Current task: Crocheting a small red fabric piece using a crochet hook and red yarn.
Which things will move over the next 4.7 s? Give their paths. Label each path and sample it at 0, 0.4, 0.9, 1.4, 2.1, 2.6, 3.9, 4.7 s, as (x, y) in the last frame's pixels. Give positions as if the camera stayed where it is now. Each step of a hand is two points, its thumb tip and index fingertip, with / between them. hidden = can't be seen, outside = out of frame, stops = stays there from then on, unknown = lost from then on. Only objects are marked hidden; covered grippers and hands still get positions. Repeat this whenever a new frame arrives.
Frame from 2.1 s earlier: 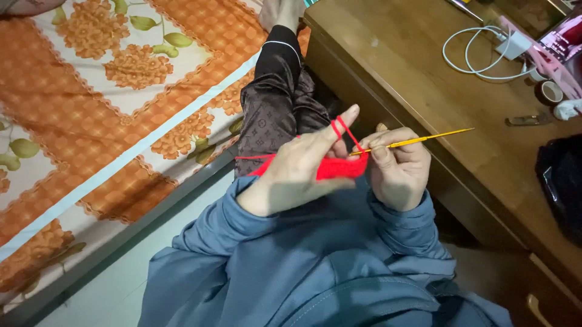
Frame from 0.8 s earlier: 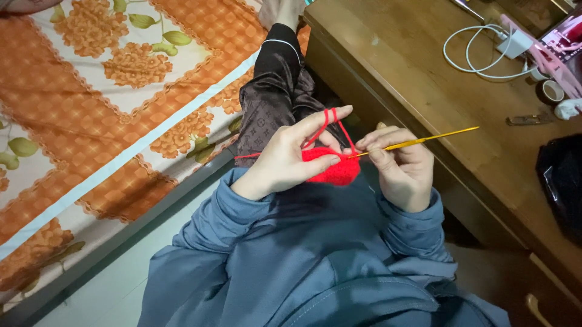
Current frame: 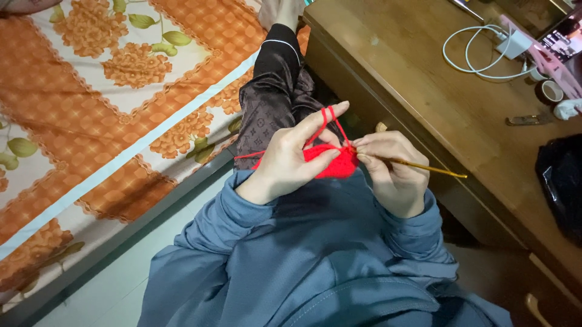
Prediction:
gold crochet hook: (409, 163) (400, 171) (381, 179) (405, 184) (405, 154) (382, 127) (425, 159) (395, 155)
red crocheted piece with yarn: (320, 162) (318, 159) (321, 163) (323, 161) (330, 163) (337, 152) (328, 168) (320, 156)
left hand: (338, 153)/(343, 104) (339, 147)/(338, 96) (348, 143)/(335, 96) (343, 147)/(335, 93) (348, 146)/(347, 98) (340, 152)/(361, 142) (341, 165)/(356, 105) (356, 157)/(368, 104)
right hand: (349, 148)/(355, 146) (349, 135)/(358, 135) (355, 143)/(355, 146) (362, 164)/(362, 163) (376, 148)/(373, 145) (377, 119)/(366, 115) (376, 157)/(371, 159) (353, 148)/(355, 146)

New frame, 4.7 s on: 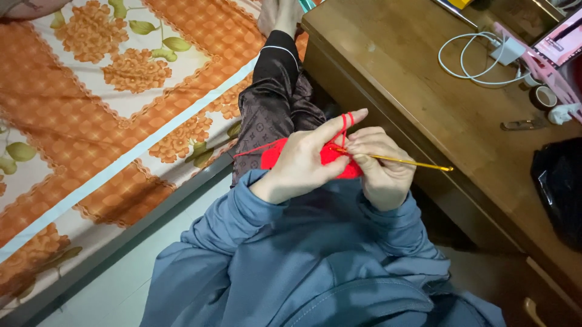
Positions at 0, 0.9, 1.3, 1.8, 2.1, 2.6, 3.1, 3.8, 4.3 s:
gold crochet hook: (393, 159) (414, 139) (418, 150) (369, 182) (389, 186) (411, 165) (396, 150) (378, 134) (394, 157)
red crocheted piece with yarn: (318, 160) (325, 165) (325, 164) (325, 163) (334, 168) (329, 162) (330, 158) (336, 158) (330, 155)
left hand: (354, 161)/(366, 109) (346, 156)/(352, 111) (343, 155)/(351, 114) (347, 148)/(339, 105) (352, 156)/(352, 114) (342, 147)/(346, 116) (352, 146)/(355, 119) (349, 143)/(350, 121) (353, 149)/(347, 118)
right hand: (352, 152)/(353, 150) (380, 142)/(378, 140) (374, 148)/(371, 146) (340, 142)/(347, 153) (356, 167)/(359, 165) (380, 155)/(373, 156) (370, 146)/(364, 138) (380, 134)/(373, 126) (370, 151)/(367, 144)

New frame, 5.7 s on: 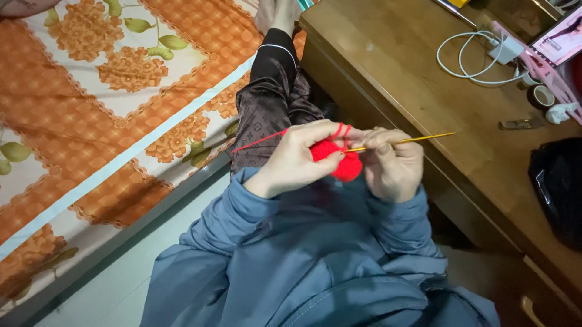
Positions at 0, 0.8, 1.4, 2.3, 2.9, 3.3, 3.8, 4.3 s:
gold crochet hook: (400, 142) (389, 148) (404, 148) (419, 155) (397, 184) (375, 190) (409, 184) (390, 155)
red crocheted piece with yarn: (331, 159) (329, 161) (329, 168) (327, 168) (312, 157) (325, 172) (327, 168) (325, 155)
left hand: (348, 155)/(356, 135) (311, 118)/(330, 99) (347, 168)/(338, 98) (350, 166)/(349, 113) (349, 156)/(351, 121) (351, 162)/(335, 98) (343, 158)/(333, 88) (347, 143)/(345, 104)
right hand: (377, 143)/(368, 146) (367, 147)/(359, 147) (378, 152)/(368, 153) (387, 154)/(376, 153) (353, 155)/(352, 157) (346, 168)/(366, 165) (377, 174)/(371, 169) (369, 149)/(364, 140)

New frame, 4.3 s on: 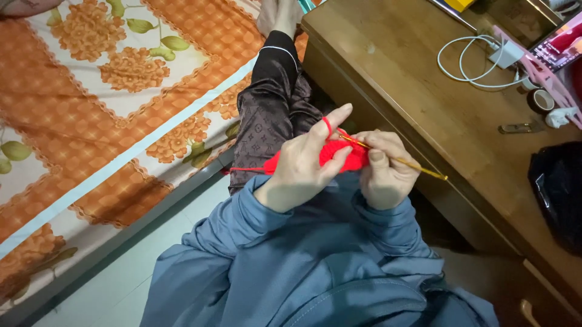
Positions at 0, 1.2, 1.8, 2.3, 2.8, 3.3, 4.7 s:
gold crochet hook: (393, 157) (417, 163) (422, 169) (396, 147) (394, 149) (412, 147) (372, 186)
red crocheted piece with yarn: (327, 156) (332, 168) (326, 174) (335, 161) (335, 164) stops
left hand: (350, 144)/(349, 106) (349, 157)/(338, 92) (340, 171)/(353, 122) (353, 158)/(356, 106) (350, 161)/(348, 108) (343, 157)/(347, 110) (349, 153)/(336, 103)
right hand: (372, 150)/(366, 141) (382, 157)/(370, 151) (378, 166)/(368, 169) (387, 146)/(371, 149) (368, 146)/(368, 145) (381, 148)/(379, 148) (345, 153)/(355, 161)

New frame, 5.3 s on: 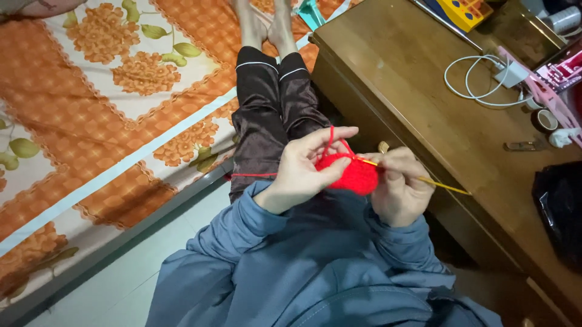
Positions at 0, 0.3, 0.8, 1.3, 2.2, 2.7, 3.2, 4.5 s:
gold crochet hook: (411, 175) (396, 163) (385, 149) (411, 185) (395, 166) (407, 163) (411, 162) (385, 212)
red crocheted piece with yarn: (344, 174) (342, 165) (337, 172) (335, 186) (329, 175) (334, 180) stops
left hand: (352, 161)/(353, 130) (347, 150)/(352, 126) (342, 146)/(335, 112) (352, 175)/(357, 120) (361, 171)/(364, 123) (360, 184)/(362, 134) (344, 175)/(356, 137) (351, 169)/(357, 131)
right hand: (387, 169)/(382, 164) (369, 154)/(366, 146) (372, 144)/(363, 136) (371, 176)/(372, 173) (373, 164)/(369, 161) (383, 161)/(377, 158) (390, 163)/(381, 161) (354, 189)/(358, 190)

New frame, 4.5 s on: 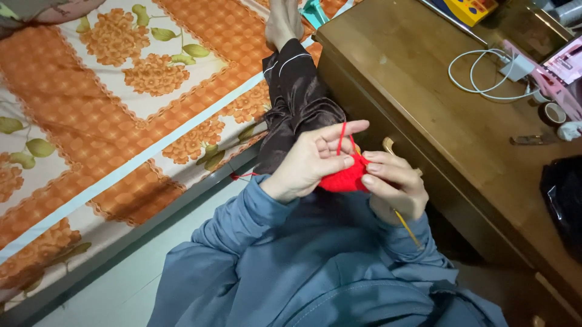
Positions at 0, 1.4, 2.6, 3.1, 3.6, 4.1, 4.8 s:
gold crochet hook: (389, 202) (404, 158) (399, 149) (400, 152) (392, 154) (393, 158) (390, 165)
left hand: (356, 161)/(362, 124) (362, 162)/(353, 112) (371, 162)/(376, 114) (350, 152)/(354, 119) (342, 144)/(350, 138) (344, 141)/(348, 141) (342, 148)/(348, 144)
right hand: (359, 180)/(362, 180) (386, 154)/(378, 149) (389, 147)/(378, 151) (375, 150)/(371, 142) (354, 156)/(360, 145) (366, 150)/(373, 148) (368, 161)/(369, 150)

